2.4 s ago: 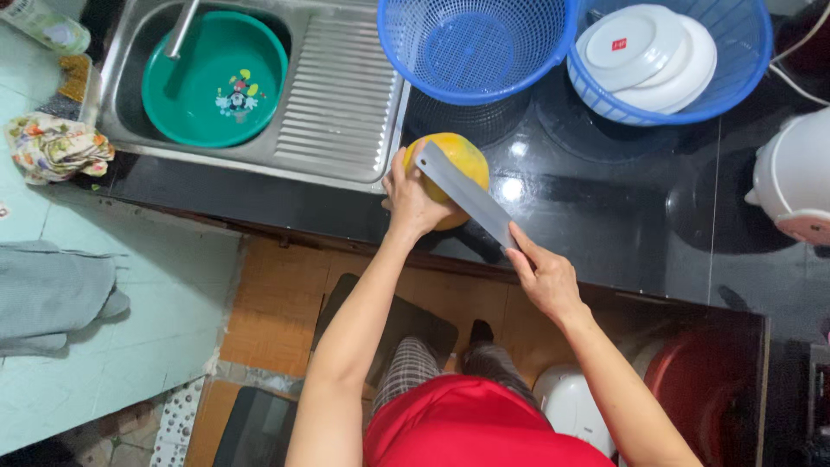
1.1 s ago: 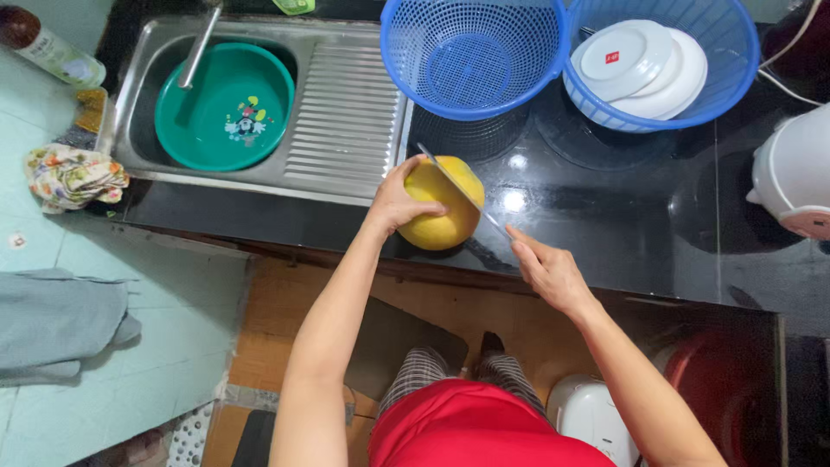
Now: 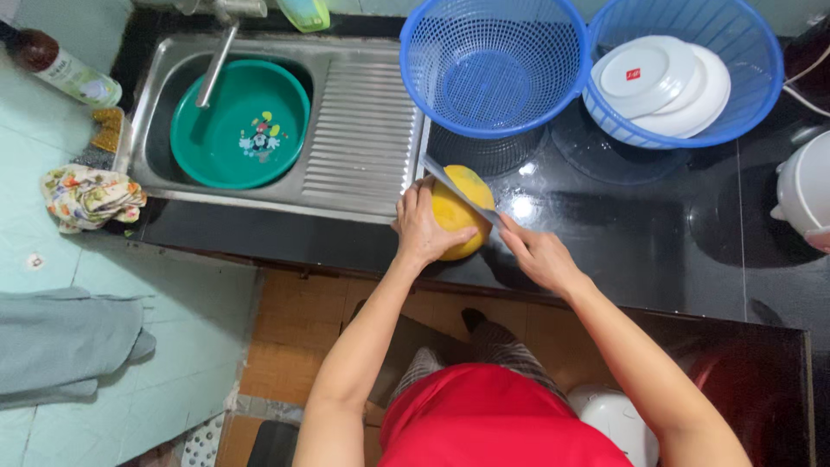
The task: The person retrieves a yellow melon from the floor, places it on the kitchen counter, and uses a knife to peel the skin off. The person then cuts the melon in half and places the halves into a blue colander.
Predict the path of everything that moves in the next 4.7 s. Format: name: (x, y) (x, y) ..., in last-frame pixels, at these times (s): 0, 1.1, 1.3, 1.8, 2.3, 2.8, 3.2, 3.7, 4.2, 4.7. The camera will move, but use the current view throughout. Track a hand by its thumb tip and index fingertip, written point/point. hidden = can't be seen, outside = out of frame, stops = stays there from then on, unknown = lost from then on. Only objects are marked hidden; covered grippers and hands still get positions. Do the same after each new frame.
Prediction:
round yellow melon: (454, 215) (441, 221) (454, 209) (446, 215) (443, 215) (438, 216) (447, 220) (447, 217) (437, 203) (438, 200)
knife with orange wooden handle: (482, 210) (486, 209) (483, 210) (516, 245) (490, 206) (481, 211) (502, 236) (498, 240) (499, 244) (496, 229)
left hand: (473, 234)/(431, 177) (433, 228)/(429, 179) (474, 242)/(435, 186) (463, 239)/(421, 175) (454, 244)/(422, 180) (438, 237)/(415, 181) (431, 230)/(433, 180) (490, 247)/(445, 185) (462, 232)/(414, 180) (462, 228)/(419, 184)
right hand: (504, 238)/(500, 215) (505, 215)/(513, 258) (493, 223)/(486, 220) (541, 271)/(539, 246) (502, 211)/(518, 243) (491, 219)/(484, 217) (493, 239)/(498, 201) (485, 242)/(490, 203) (498, 265)/(503, 222) (487, 243)/(493, 199)

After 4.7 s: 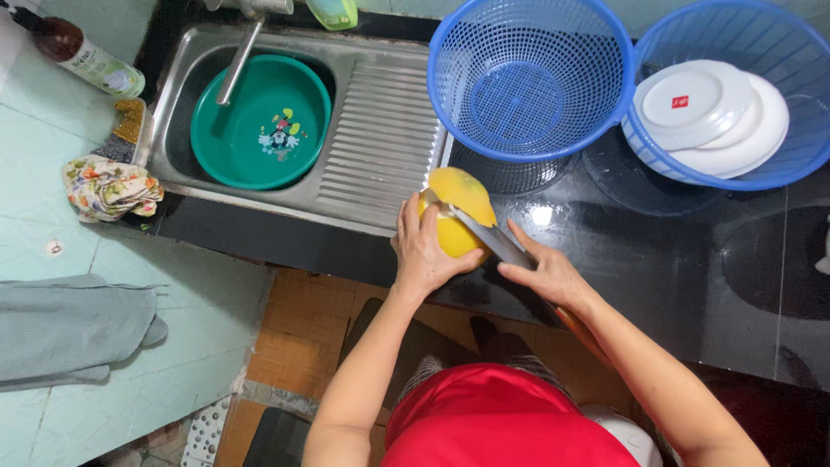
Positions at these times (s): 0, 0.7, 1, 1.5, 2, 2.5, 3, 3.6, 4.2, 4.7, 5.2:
round yellow melon: (455, 223) (442, 232) (439, 224) (457, 232) (452, 228) (443, 224) (449, 233) (459, 227) (461, 226) (465, 224) (472, 242)
knife with orange wooden handle: (515, 256) (495, 240) (497, 241) (518, 281) (505, 241) (495, 235) (510, 250) (511, 268) (513, 239) (510, 233) (524, 275)
left hand: (479, 256)/(437, 205) (446, 246)/(424, 194) (437, 246)/(429, 190) (500, 282)/(472, 202) (476, 260)/(439, 197) (448, 247)/(420, 188) (442, 254)/(438, 196) (493, 263)/(456, 200) (487, 255)/(453, 196) (486, 253)/(462, 193) (468, 269)/(462, 201)
right hand: (505, 271)/(514, 221) (488, 235)/(480, 208) (484, 216)/(481, 227) (497, 254)/(507, 224) (500, 252)/(505, 217) (497, 247)/(494, 218) (508, 224)/(501, 240) (494, 283)/(519, 228) (492, 234)/(502, 201) (498, 222)/(504, 189) (513, 244)/(508, 226)

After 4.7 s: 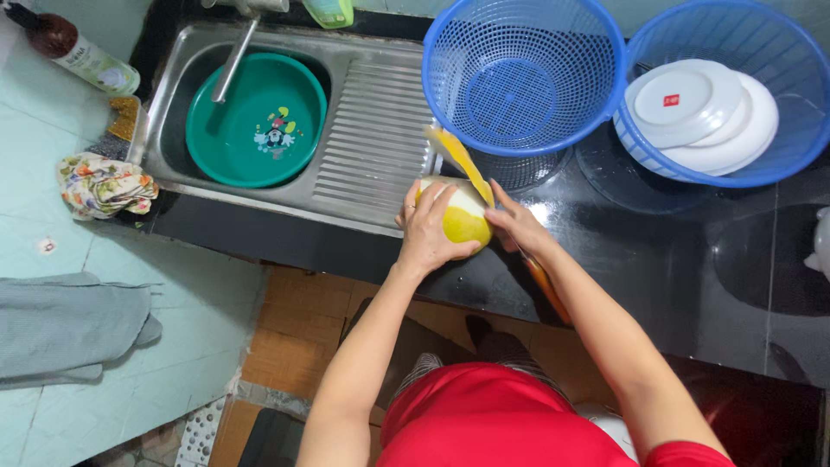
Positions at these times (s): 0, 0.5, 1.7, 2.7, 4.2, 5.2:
round yellow melon: (455, 217) (463, 234) (446, 241) (438, 222) (438, 216) (436, 211)
knife with orange wooden handle: (501, 226) (514, 266) (511, 264) (486, 264) (496, 228) (503, 263)
long curled strip of yellow peel: hidden hidden hidden hidden (416, 140) (490, 201)
left hand: (476, 245)/(452, 186) (459, 261)/(452, 193) (464, 260)/(441, 203) (460, 264)/(440, 189) (436, 250)/(428, 182) (464, 242)/(433, 185)
right hand: (489, 214)/(494, 183) (503, 236)/(498, 218) (502, 275)/(512, 234) (466, 221)/(463, 221) (482, 194)/(478, 210) (489, 280)/(506, 228)

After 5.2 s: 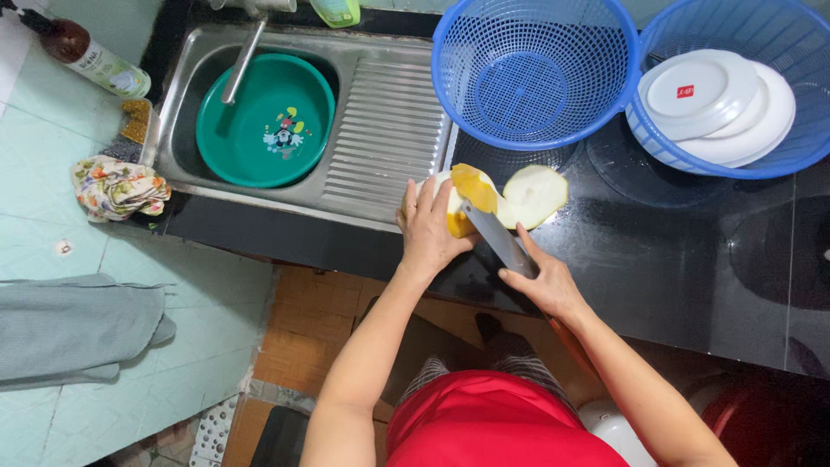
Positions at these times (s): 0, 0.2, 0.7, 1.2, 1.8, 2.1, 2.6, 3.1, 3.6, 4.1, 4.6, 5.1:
round yellow melon: (451, 208) (450, 213) (444, 211) (442, 209) (449, 213) (443, 218) (443, 215) (448, 217) (459, 215) (440, 218) (451, 222) (454, 227)
knife with orange wooden handle: (519, 259) (500, 230) (505, 231) (497, 229) (508, 256) (506, 253) (491, 224) (496, 222) (518, 227) (508, 265) (505, 212) (556, 238)
long curled strip of yellow peel: (521, 197) (521, 197) (521, 197) (521, 197) (521, 197) (521, 197) (521, 197) (521, 197) (495, 159) (494, 177) stops
left hand: (479, 239)/(448, 181) (477, 244)/(449, 191) (447, 238)/(430, 184) (445, 238)/(435, 184) (472, 264)/(459, 202) (478, 245)/(455, 190) (480, 247)/(453, 195) (466, 250)/(447, 199) (454, 252)/(452, 188) (475, 250)/(444, 193) (475, 256)/(450, 192) (478, 267)/(458, 219)
right hand: (505, 277)/(522, 224) (483, 237)/(498, 188) (505, 248)/(504, 211) (480, 202)/(486, 211) (479, 211)/(489, 188) (491, 266)/(512, 212) (480, 217)/(486, 184) (482, 211)/(481, 188) (512, 199)/(509, 221) (494, 283)/(521, 218) (492, 198)/(487, 176) (553, 204)/(530, 228)

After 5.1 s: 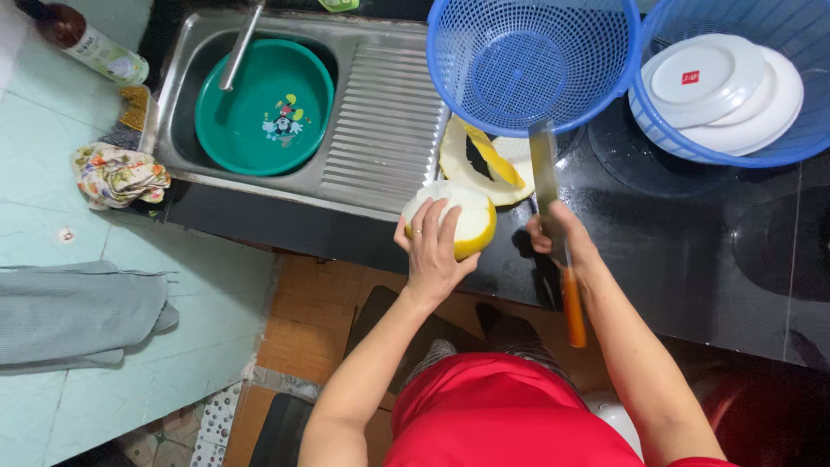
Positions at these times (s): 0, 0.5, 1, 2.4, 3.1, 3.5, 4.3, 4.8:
round yellow melon: (453, 219) (448, 227) (451, 241) (451, 232) stops
knife with orange wooden handle: (555, 231) (593, 258) (588, 237) (588, 237) (588, 237) (588, 237) (588, 237) (567, 240)
long curled strip of yellow peel: (488, 163) (488, 163) (488, 163) (592, 184) (633, 6) outside (534, 73) (534, 73)
left hand: (476, 259)/(457, 211) (482, 263)/(467, 208) (473, 296)/(476, 207) (530, 235)/(535, 161) (558, 41)/outside outside (477, 198)/(475, 126) (463, 298)/(466, 203)
right hand: (553, 197)/(530, 221) (573, 272)/(564, 224) (518, 243)/(522, 201) (621, 207)/(636, 167) (716, 27)/outside (610, 22)/outside (558, 174)/(553, 141) (565, 261)/(544, 224)

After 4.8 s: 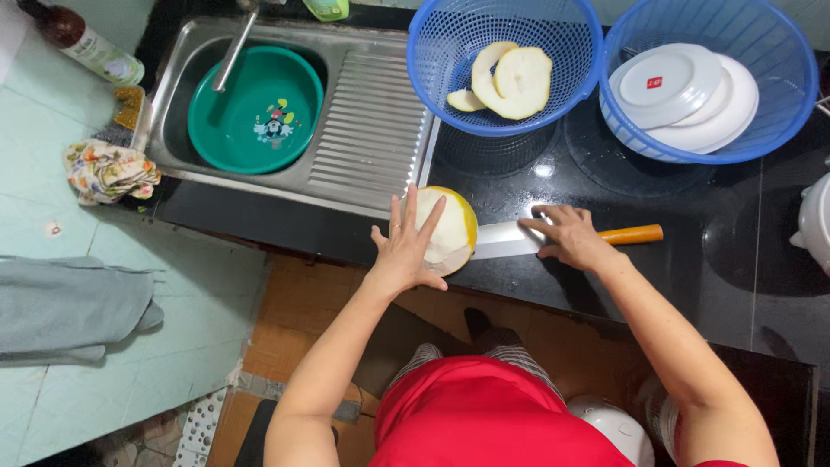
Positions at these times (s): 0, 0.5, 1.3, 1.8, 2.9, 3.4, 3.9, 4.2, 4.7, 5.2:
round yellow melon: (436, 231) (449, 198) (437, 196) (437, 197) (440, 206) (452, 196) (455, 194) (451, 203) (453, 201) (443, 194)
knife with orange wooden handle: (542, 237) (553, 226) (489, 228) (483, 246) (488, 223) (494, 223) (502, 237) (496, 220) (504, 207) (497, 219)
left hand: (441, 293)/(443, 201) (446, 253)/(449, 173) (445, 234)/(432, 167) (456, 227)/(421, 162) (455, 239)/(437, 177) (446, 233)/(444, 162) (475, 227)/(450, 165) (480, 231)/(466, 180) (468, 232)/(450, 179) (438, 232)/(432, 162)
right hand: (542, 259)/(521, 223) (548, 248)/(552, 197) (473, 218)/(477, 194) (475, 262)/(489, 210) (476, 226)/(486, 184) (480, 208)/(482, 183) (484, 252)/(509, 192) (480, 229)/(502, 177) (495, 222)/(504, 179) (482, 185)/(475, 190)

